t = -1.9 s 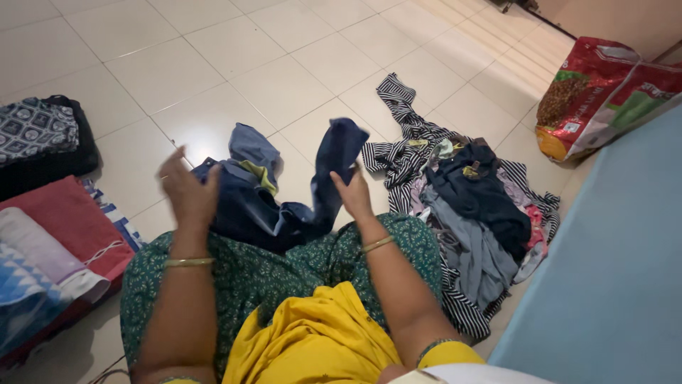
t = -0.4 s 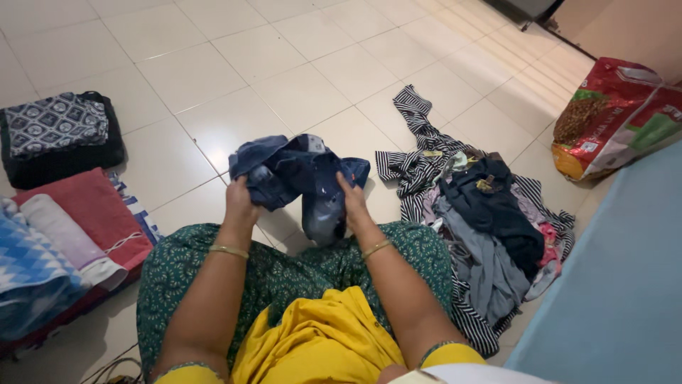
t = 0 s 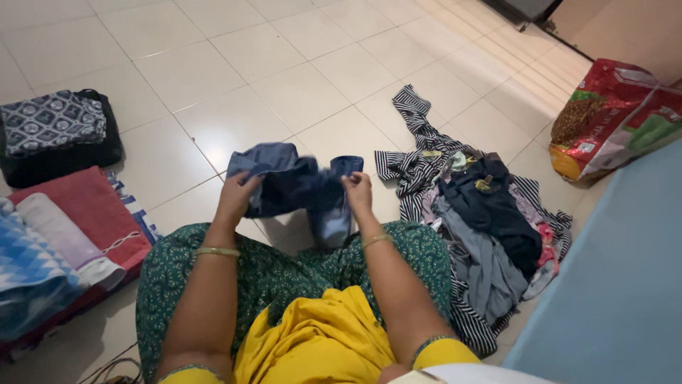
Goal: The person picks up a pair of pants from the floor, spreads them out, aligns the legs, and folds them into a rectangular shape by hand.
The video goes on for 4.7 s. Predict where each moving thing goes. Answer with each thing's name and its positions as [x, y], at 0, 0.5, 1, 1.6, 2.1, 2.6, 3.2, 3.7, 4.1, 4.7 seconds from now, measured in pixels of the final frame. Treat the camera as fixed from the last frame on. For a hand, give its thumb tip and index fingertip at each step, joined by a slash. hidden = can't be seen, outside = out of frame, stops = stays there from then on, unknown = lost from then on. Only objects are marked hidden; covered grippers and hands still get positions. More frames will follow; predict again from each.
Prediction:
blue denim jeans: [302, 187] [285, 201] [304, 191] [289, 189] [293, 186] [297, 193] [316, 173] [333, 191] [320, 194] [332, 193]
left hand: [259, 176]/[257, 177] [256, 169]/[267, 175] [285, 205]/[278, 201] [270, 182]/[276, 182] [245, 179]/[264, 165] [291, 193]/[290, 193] [346, 225]/[334, 210] [324, 199]/[311, 184] [338, 223]/[334, 223] [323, 200]/[318, 194]
right hand: [342, 174]/[350, 171] [306, 198]/[300, 181] [340, 172]/[340, 166] [307, 196]/[318, 176] [335, 174]/[335, 168] [297, 213]/[294, 201] [331, 179]/[321, 164] [313, 188]/[307, 173] [309, 188]/[303, 174] [321, 189]/[318, 176]

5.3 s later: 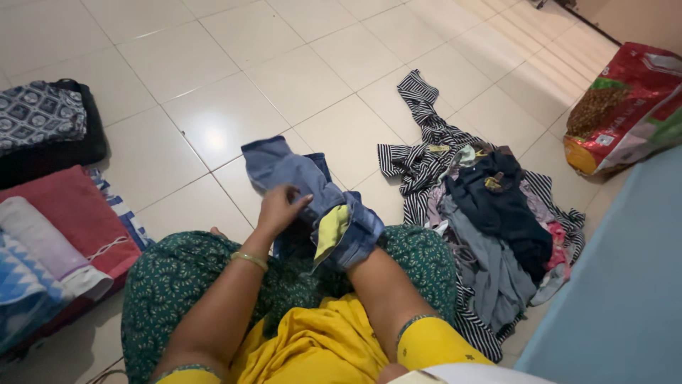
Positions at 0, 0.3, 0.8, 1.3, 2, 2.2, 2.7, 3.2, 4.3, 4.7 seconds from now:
left hand: [308, 197]/[297, 192] [319, 215]/[316, 217] [309, 198]/[294, 186] [315, 208]/[311, 208] [313, 194]/[304, 193] [313, 201]/[308, 202] [305, 192]/[291, 180] [309, 200]/[306, 203] [353, 252]/[334, 224] [324, 211]/[325, 212]
right hand: [310, 180]/[308, 165] [305, 183]/[303, 167] [308, 186]/[305, 172] [320, 196]/[317, 184] unknown

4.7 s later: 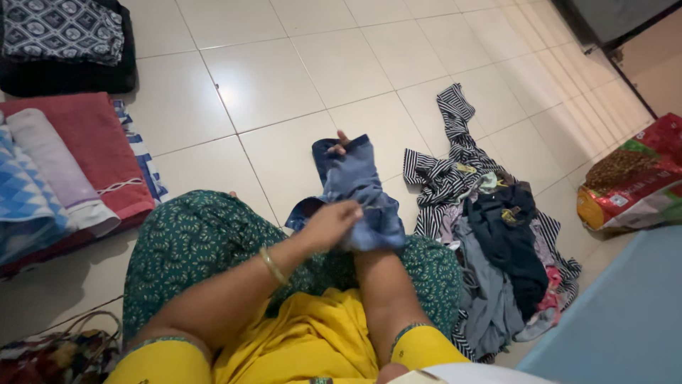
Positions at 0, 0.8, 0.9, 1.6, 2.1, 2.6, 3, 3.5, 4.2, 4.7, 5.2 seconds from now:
blue denim jeans: [358, 197] [322, 190] [311, 160] [275, 145] [280, 146] [301, 149] [316, 151] [319, 155] [339, 156] [404, 185] [491, 25]
left hand: [362, 214]/[360, 214] [231, 102]/[225, 108] [162, 68]/[160, 81] [332, 194]/[328, 191] [321, 216]/[328, 207] [249, 172]/[245, 133] [253, 158]/[253, 145] [269, 169]/[272, 153] [287, 161]/[273, 157] [332, 68]/[346, 34] [299, 12]/outside
right hand: [354, 141]/[337, 135] [512, 219]/[503, 217] [577, 227]/[568, 225] [335, 205]/[345, 177] [332, 199]/[338, 170] [363, 181]/[362, 160] [363, 189]/[369, 169] [371, 185]/[367, 168] [386, 184]/[386, 170] [548, 118]/[554, 95] [595, 44]/[613, 22]

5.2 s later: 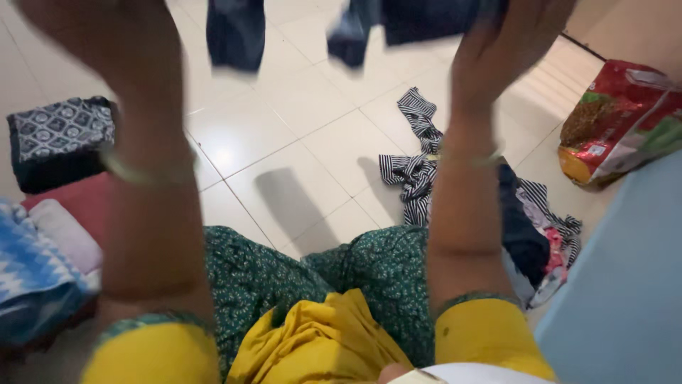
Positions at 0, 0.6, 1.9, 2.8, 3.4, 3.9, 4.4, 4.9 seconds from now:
blue denim jeans: [368, 16] [311, 198] [332, 21] [303, 161] [303, 167] [301, 181] [309, 162] [304, 155]
left hand: [215, 51]/[210, 33] [264, 232]/[263, 226] [206, 3]/outside [270, 191]/[271, 184] [290, 216]/[285, 197] [281, 220]/[274, 214] [315, 166]/[301, 155] [320, 155]/[310, 160]
right hand: [461, 5]/outside [361, 210]/[354, 210] [443, 23]/[441, 6] [357, 181]/[355, 178] [349, 207]/[345, 181] [343, 222]/[336, 214] [348, 186]/[354, 176] [351, 185]/[352, 181]

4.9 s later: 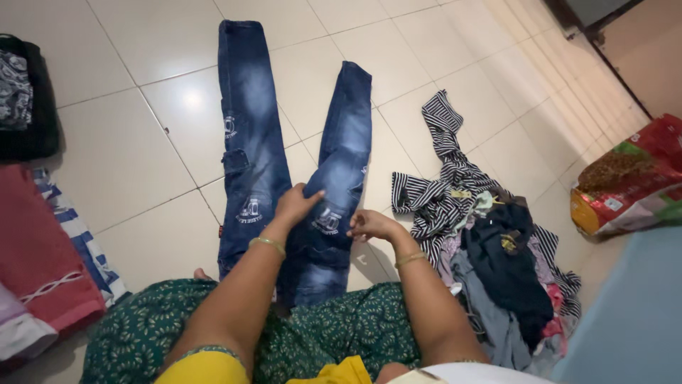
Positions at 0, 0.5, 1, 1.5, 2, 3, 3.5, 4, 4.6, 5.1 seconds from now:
blue denim jeans: [298, 183] [294, 183] [285, 185] [282, 188] [282, 189] [297, 178] [306, 186] [300, 185] [299, 185] [300, 196]
left hand: [320, 191]/[305, 188] [319, 174]/[314, 192] [328, 196]/[320, 200] [332, 200]/[322, 204] [324, 197]/[318, 193] [320, 194]/[300, 173] [315, 202]/[300, 185] [325, 224]/[319, 190] [319, 207]/[312, 184] [323, 227]/[323, 207]
right hand: [350, 234]/[352, 227] [343, 250]/[347, 245] [358, 203]/[360, 201] [292, 82]/[296, 62] [374, 29]/[374, 28] [348, 98]/[349, 77] [353, 199]/[360, 190] [329, 185]/[344, 160] [336, 191]/[351, 170] [355, 188]/[365, 183]

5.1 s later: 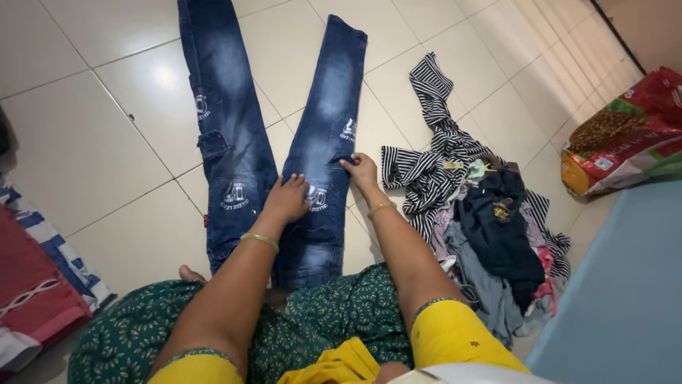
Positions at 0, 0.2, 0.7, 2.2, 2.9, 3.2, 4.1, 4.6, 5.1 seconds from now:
blue denim jeans: [282, 174] [283, 173] [280, 175] [278, 153] [282, 166] [279, 169] stops
left hand: [308, 205]/[307, 184] [308, 206]/[307, 183] [308, 206]/[307, 183] [225, 96]/[224, 88] [221, 115]/[213, 122] [209, 104]/[196, 98] [231, 115]/[200, 83] [227, 108]/[205, 87] [221, 124]/[214, 118]
right hand: [339, 161]/[350, 156] [340, 161]/[348, 161] [343, 152]/[350, 155] [253, 188]/[253, 149] [217, 227]/[219, 188] [213, 229]/[214, 191] [215, 236]/[214, 203] stops

